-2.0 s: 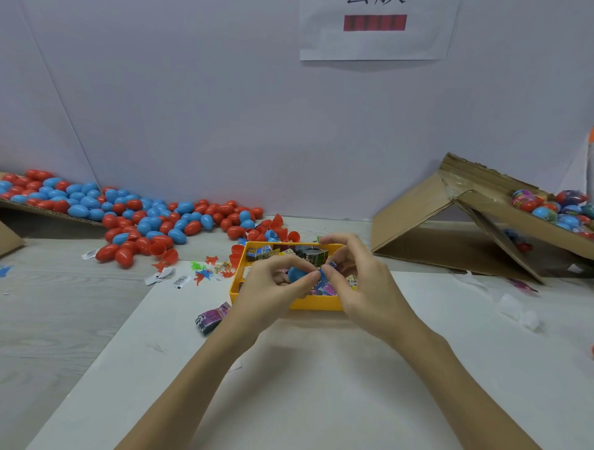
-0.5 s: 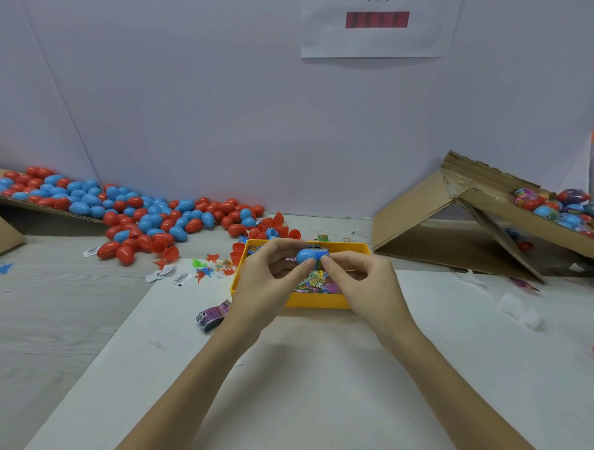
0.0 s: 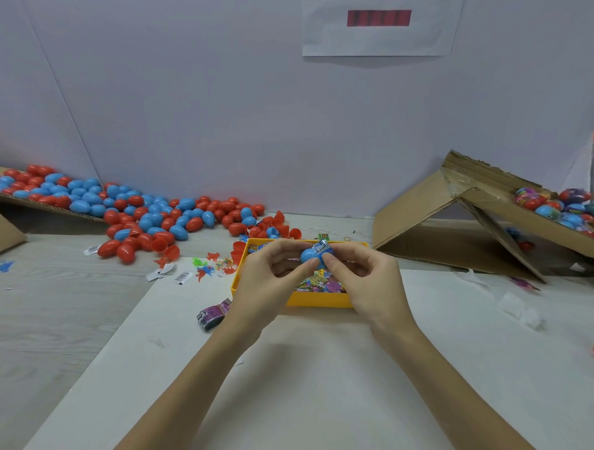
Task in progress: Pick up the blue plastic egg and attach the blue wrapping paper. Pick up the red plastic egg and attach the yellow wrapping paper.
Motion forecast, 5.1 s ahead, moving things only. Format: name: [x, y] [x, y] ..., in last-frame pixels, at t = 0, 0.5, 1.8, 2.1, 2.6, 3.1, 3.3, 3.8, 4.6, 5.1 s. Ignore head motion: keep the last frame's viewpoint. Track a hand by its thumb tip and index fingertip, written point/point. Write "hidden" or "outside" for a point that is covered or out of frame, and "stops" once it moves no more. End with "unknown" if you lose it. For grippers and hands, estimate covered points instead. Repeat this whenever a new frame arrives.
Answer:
blue plastic egg: [311, 256] [313, 253] [319, 254] [320, 258] [327, 265] [328, 266] [321, 263] [379, 187] hidden hidden
blue wrapper sleeve: [322, 251] [327, 251] [321, 256] [322, 256] [331, 265] [332, 267] [325, 263] [379, 191] hidden hidden
red plastic egg: [238, 229] [238, 229] [238, 229] [238, 229] [238, 229] [238, 229] [238, 229] [238, 229] [238, 229] [265, 239]
left hand: [317, 261]/[311, 245] [321, 268]/[314, 227] [309, 250]/[322, 232] [311, 251]/[323, 236] [323, 283]/[331, 245] [322, 281]/[324, 254] [318, 279]/[319, 251] [320, 267]/[310, 238] [293, 244]/[283, 236] [234, 226]/[239, 222]
right hand: [326, 254]/[326, 244] [327, 254]/[321, 247] [320, 246]/[301, 260] [319, 247]/[300, 260] [312, 266]/[320, 256] [314, 265]/[325, 255] [312, 265]/[317, 256] [379, 187]/[377, 186] [347, 253]/[334, 257] [352, 250]/[338, 253]

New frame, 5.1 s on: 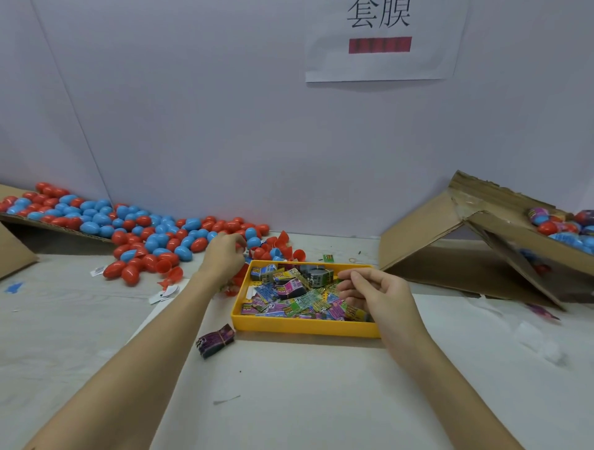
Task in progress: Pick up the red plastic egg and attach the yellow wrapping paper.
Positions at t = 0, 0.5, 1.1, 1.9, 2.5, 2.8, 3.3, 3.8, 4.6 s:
red plastic egg: [265, 264] [296, 278] [320, 278] [303, 277] [290, 279] [285, 290] [285, 287] [296, 297] [309, 288]
yellow wrapper sleeve: hidden hidden hidden hidden [326, 296] [321, 289] [320, 272] [325, 273] [331, 285]
left hand: [238, 248]/[243, 243] [307, 286]/[295, 264] [321, 288]/[318, 263] [305, 278]/[308, 267] [294, 277]/[297, 270] [301, 283]/[314, 275] [310, 277]/[312, 274] [321, 287]/[322, 285] [316, 292]/[316, 270]
right hand: [355, 275]/[341, 278] [344, 279]/[334, 275] [339, 272]/[332, 266] [336, 281]/[329, 277] [334, 296]/[327, 294] [333, 294]/[332, 275] [319, 287]/[321, 278] [333, 279]/[331, 278] [337, 282]/[331, 296]

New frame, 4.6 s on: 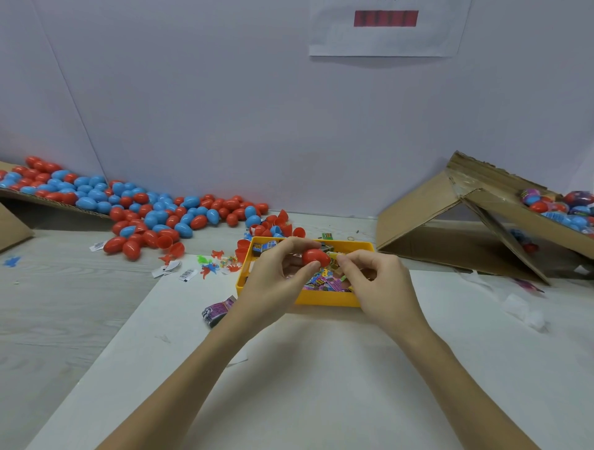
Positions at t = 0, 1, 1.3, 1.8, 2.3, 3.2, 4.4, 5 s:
red plastic egg: [315, 258] [320, 256] [321, 256] [323, 251] [321, 246] [317, 255] [317, 260] [318, 267]
yellow wrapper sleeve: [334, 257] [334, 247] [332, 249] [334, 249] [331, 248] [328, 254] hidden [327, 267]
left hand: [320, 264]/[320, 243] [324, 260]/[317, 242] [322, 262]/[319, 244] [327, 267]/[324, 238] [324, 261]/[325, 226] [316, 257]/[322, 236] [319, 268]/[324, 247] [320, 282]/[325, 261]
right hand: [340, 255]/[334, 268] [337, 251]/[336, 248] [336, 251]/[334, 248] [335, 248]/[331, 246] [330, 248]/[312, 253] [326, 251]/[302, 263] [323, 254]/[309, 261] [312, 269]/[309, 269]

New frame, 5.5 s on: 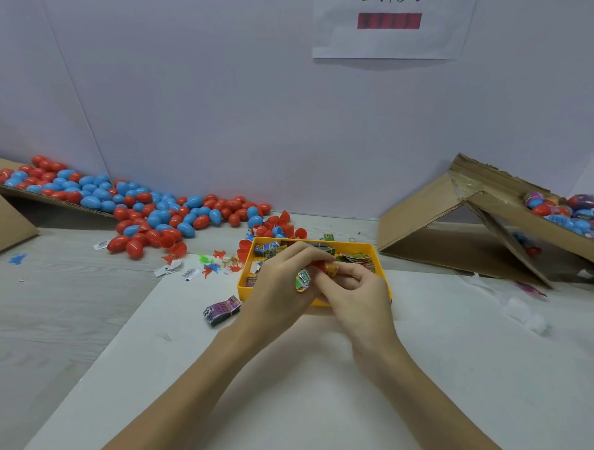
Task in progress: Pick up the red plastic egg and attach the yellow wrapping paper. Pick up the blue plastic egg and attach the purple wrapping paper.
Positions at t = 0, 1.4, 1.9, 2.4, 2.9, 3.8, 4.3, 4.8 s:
red plastic egg: [322, 267] [326, 266] [338, 257] hidden hidden hidden hidden hidden
yellow wrapper sleeve: [330, 269] [334, 266] [344, 258] hidden hidden hidden hidden hidden
blue plastic egg: [252, 212] [252, 212] [252, 212] [252, 212] [252, 212] [287, 236] [313, 254] [320, 252]
left hand: [321, 279]/[330, 256] [322, 283]/[326, 258] [331, 280]/[329, 244] [313, 267]/[312, 262] [252, 224]/[260, 229] [244, 224]/[247, 217] [305, 244]/[311, 236] [322, 262]/[321, 240]
right hand: [311, 265]/[322, 260] [309, 267]/[329, 260] [329, 259]/[332, 255] [420, 198]/[418, 190] [352, 257]/[339, 256] [351, 255]/[338, 253] [320, 266]/[320, 240] [336, 252]/[329, 245]

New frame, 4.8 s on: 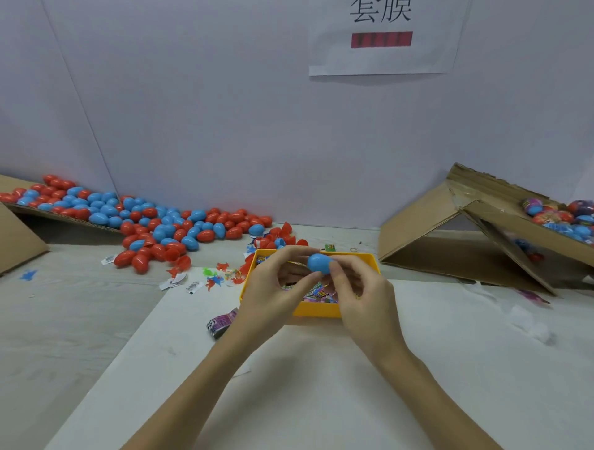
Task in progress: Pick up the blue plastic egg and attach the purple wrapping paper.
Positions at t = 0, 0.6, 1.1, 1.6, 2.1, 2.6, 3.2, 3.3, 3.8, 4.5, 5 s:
blue plastic egg: [319, 264] [316, 266] [292, 258] [299, 263] [294, 276] [300, 268] [285, 268] [285, 270] [293, 282] [308, 270] [310, 269]
green wrapper sleeve: hidden hidden hidden [331, 275] [317, 281] [317, 278] hidden hidden hidden hidden hidden
purple wrapper sleeve: hidden hidden hidden hidden hidden hidden [341, 278] [341, 279] [323, 288] [343, 258] [333, 271]
left hand: [321, 274]/[320, 252] [317, 275]/[320, 252] [291, 258]/[294, 244] [299, 261]/[298, 251] [321, 285]/[318, 270] [311, 284]/[317, 277] [293, 285]/[301, 273] [297, 283]/[303, 270] [322, 279]/[319, 277] [317, 275]/[321, 254] [312, 272]/[313, 255]
right hand: [335, 263]/[328, 257] [337, 262]/[330, 262] [325, 286]/[320, 291] [341, 280]/[340, 265] [330, 283]/[322, 277] [324, 277]/[319, 275] [341, 271]/[344, 272] [342, 272]/[344, 268] [329, 281]/[320, 277] [343, 263]/[344, 258] [340, 265]/[334, 267]

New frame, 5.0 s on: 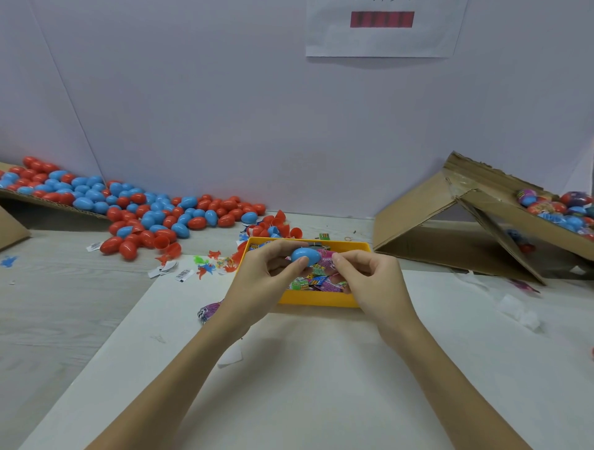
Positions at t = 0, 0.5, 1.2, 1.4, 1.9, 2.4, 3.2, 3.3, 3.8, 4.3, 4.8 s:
blue plastic egg: [305, 256] [312, 262] [308, 256] [308, 253] [288, 251] [290, 263] [304, 256] [302, 257] [300, 252] [302, 261] [303, 263]
purple wrapper sleeve: [328, 259] [323, 256] [322, 252] [322, 251] [322, 267] [316, 264] [325, 263] stops
left hand: [306, 259]/[308, 243] [315, 268]/[315, 242] [318, 271]/[313, 233] [319, 269]/[310, 229] [297, 248]/[305, 243] [311, 257]/[313, 259] [306, 252]/[310, 240] [305, 250]/[308, 240] [302, 249]/[304, 237] [306, 255]/[308, 245] [310, 260]/[308, 246]
right hand: [335, 253]/[329, 255] [327, 255]/[324, 253] [320, 257]/[321, 250] [322, 255]/[321, 247] [321, 267]/[319, 263] [318, 265]/[324, 253] [331, 256]/[325, 259] [331, 256]/[325, 259] [330, 259]/[324, 267] [329, 259]/[322, 267] [324, 259]/[321, 268]

